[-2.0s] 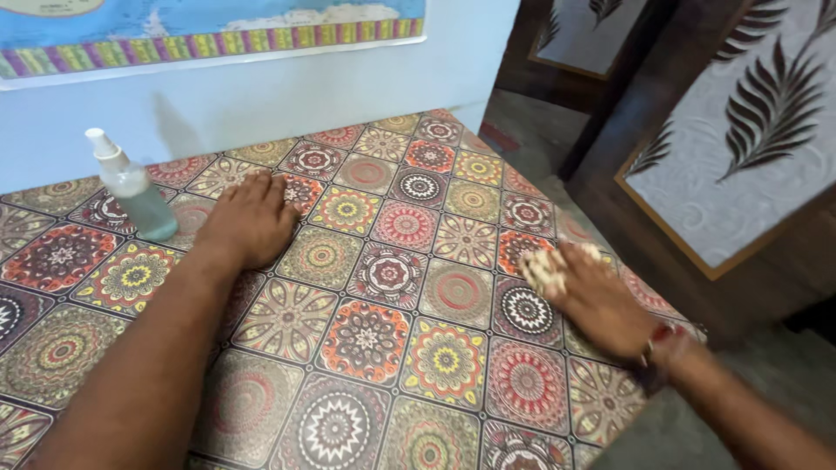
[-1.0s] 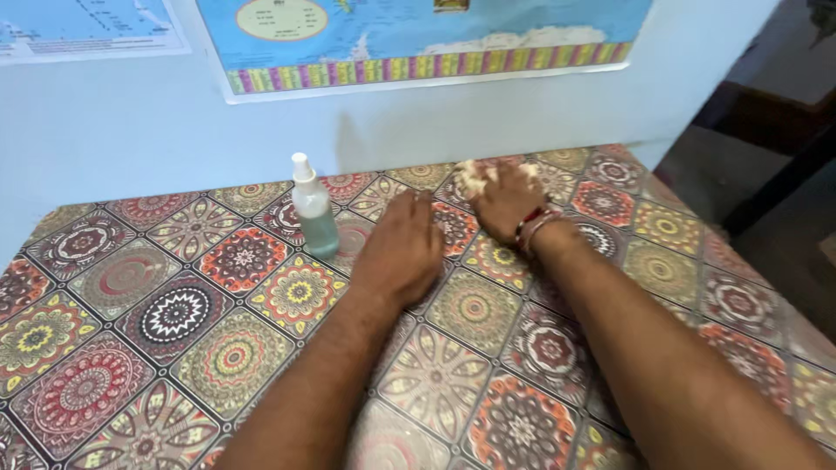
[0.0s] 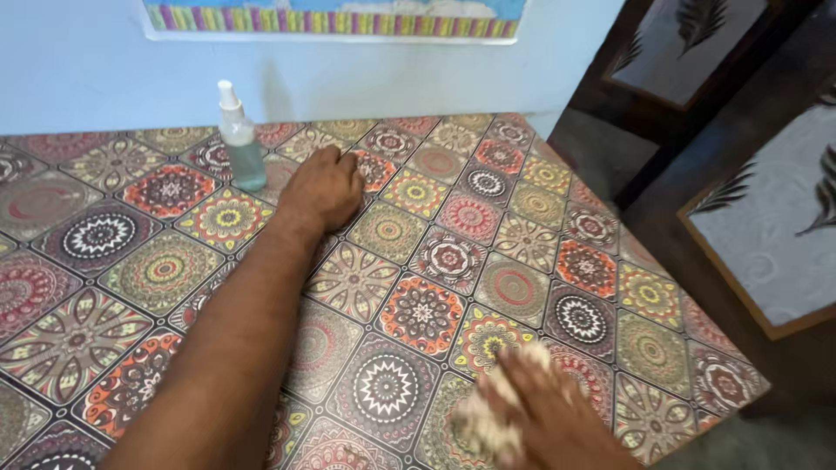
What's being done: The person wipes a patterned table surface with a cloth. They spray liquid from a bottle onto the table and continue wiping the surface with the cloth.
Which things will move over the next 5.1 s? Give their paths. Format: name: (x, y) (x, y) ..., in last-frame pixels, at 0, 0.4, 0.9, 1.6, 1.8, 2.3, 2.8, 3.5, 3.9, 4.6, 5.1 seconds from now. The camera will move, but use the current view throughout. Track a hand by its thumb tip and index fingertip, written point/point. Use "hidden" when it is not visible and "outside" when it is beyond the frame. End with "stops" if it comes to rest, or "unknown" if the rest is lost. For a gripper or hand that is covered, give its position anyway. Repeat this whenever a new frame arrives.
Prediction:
cream striped cloth: (496, 411) (472, 192) (477, 119) (504, 359) (625, 334) (452, 216) (633, 347) (561, 436) (631, 285) (543, 283) (488, 139)
right hand: (501, 440)/(481, 385) (474, 220)/(473, 208) (469, 137)/(470, 132) (509, 385)/(498, 334) (629, 361)/(617, 319) (449, 235)/(442, 217) (631, 348)/(633, 320) (550, 458)/(535, 412) (624, 314)/(614, 285) (545, 310)/(535, 275) (487, 167)/(482, 163)

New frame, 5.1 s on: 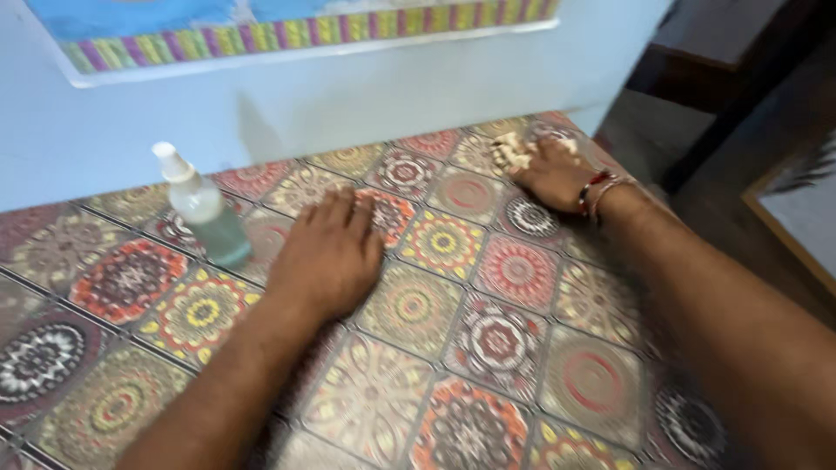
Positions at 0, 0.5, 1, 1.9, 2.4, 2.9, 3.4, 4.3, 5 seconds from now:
cream striped cloth: (520, 150) (426, 156) (551, 158) outside (480, 186) (626, 237) (799, 437) (473, 415) (657, 308)
right hand: (521, 185)/(513, 179) (427, 186)/(419, 172) (546, 179)/(551, 164) outside (479, 211)/(477, 192) (623, 264)/(621, 240) outside/(799, 395) outside/(439, 420) (638, 329)/(631, 298)

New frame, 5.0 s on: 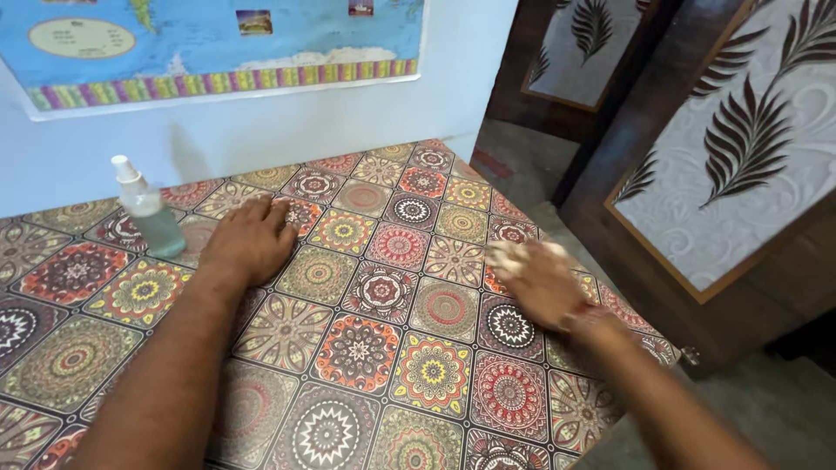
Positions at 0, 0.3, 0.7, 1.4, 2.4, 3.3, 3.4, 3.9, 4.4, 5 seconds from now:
cream striped cloth: (513, 260) (375, 410) (624, 325) (481, 359) (496, 387) (387, 157) (376, 159) (357, 269) (483, 430) (332, 194)
right hand: (500, 276)/(499, 257) (385, 447)/(356, 422) (623, 350)/(617, 320) (492, 394)/(464, 366) (501, 397)/(482, 351) (377, 170)/(387, 156) (366, 177)/(373, 165) (352, 299)/(337, 268) (478, 462)/(459, 415) (329, 214)/(340, 199)

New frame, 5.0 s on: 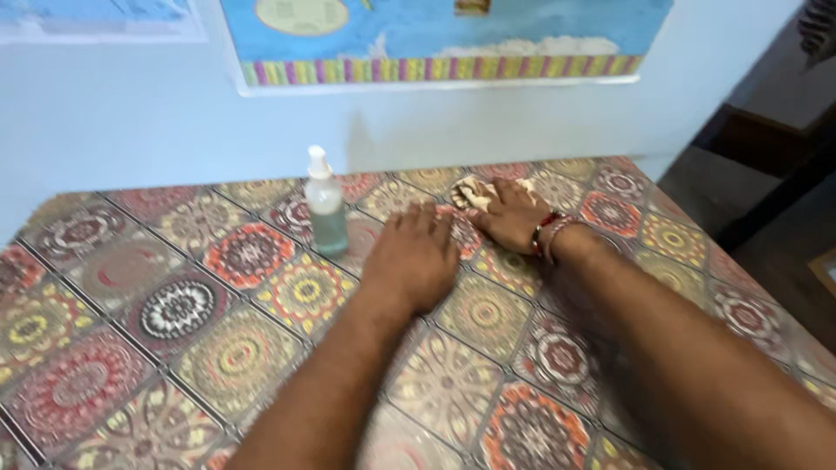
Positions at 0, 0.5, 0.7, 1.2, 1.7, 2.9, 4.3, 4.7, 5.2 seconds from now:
cream striped cloth: (481, 196) (488, 228) (562, 356) outside (558, 186) outside outside outside (646, 217)
left hand: (454, 246)/(443, 210) (452, 246)/(442, 213) (447, 234)/(439, 202) (450, 229)/(440, 196) (457, 241)/(447, 206) (445, 231)/(436, 200) (438, 238)/(430, 204) (439, 235)/(431, 201) (451, 246)/(442, 212)
right hand: (475, 219)/(485, 202) (481, 253)/(489, 230) (572, 410)/(556, 356) outside/(661, 469) (551, 211)/(545, 199) outside/(735, 456) outside outside (643, 232)/(654, 209)

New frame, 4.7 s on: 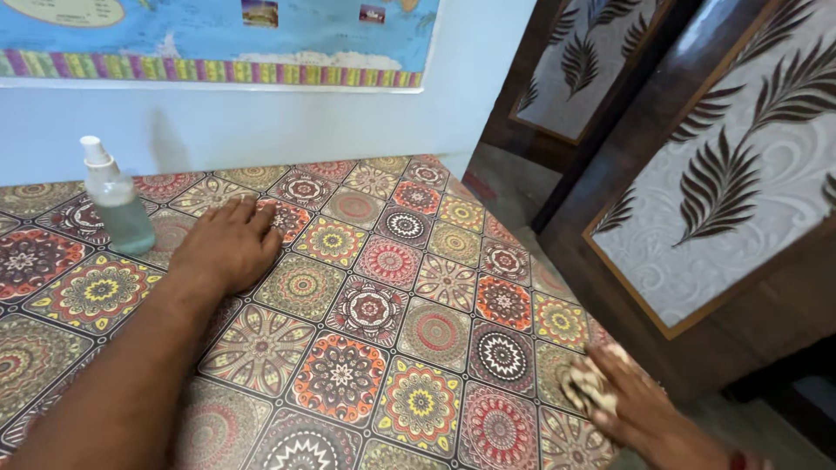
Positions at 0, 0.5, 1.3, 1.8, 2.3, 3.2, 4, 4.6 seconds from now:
cream striped cloth: (592, 380) (464, 201) (369, 326) (573, 359) (584, 419) (416, 276) (351, 275) (348, 280)
left hand: (276, 230)/(268, 200) (288, 238)/(278, 209) (276, 234)/(273, 208) (277, 236)/(274, 209) (279, 233)/(274, 207) (412, 381)/(389, 281) (327, 330)/(323, 311) (295, 279)/(306, 276)
right hand: (601, 415)/(582, 364) (462, 212)/(471, 195) (376, 366)/(355, 321) (573, 383)/(579, 348) (570, 425)/(562, 389) (465, 245)/(421, 232) (393, 263)/(359, 256) (386, 276)/(369, 261)

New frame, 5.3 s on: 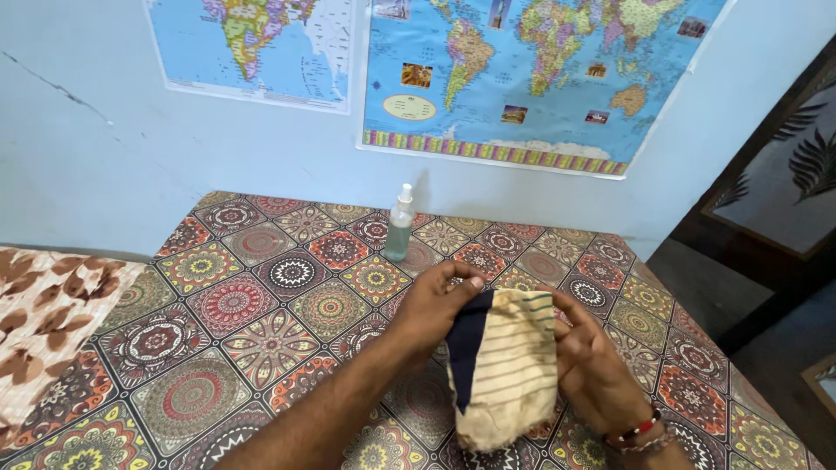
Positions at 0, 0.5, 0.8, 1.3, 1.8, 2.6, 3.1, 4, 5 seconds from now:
cream striped cloth: (503, 366) (531, 336) (526, 326) (521, 324) (515, 321) (335, 215) (403, 259) (426, 262) (425, 278)
clear spray bottle: (398, 226) (398, 226) (398, 226) (398, 226) (398, 226) (404, 220) (453, 272) (485, 318) (506, 305)
left hand: (480, 281)/(484, 281) (495, 325)/(483, 286) (491, 335)/(500, 290) (487, 314)/(488, 301) (500, 299)/(496, 298) (326, 214)/(303, 208) (388, 216)/(393, 231) (416, 209)/(421, 232) (420, 223)/(425, 248)
right hand: (555, 336)/(543, 296) (575, 312)/(586, 316) (555, 331)/(565, 289) (536, 339)/(537, 320) (551, 313)/(540, 306) (398, 225)/(418, 171) (445, 288)/(448, 224) (466, 319)/(467, 274) (481, 305)/(507, 256)

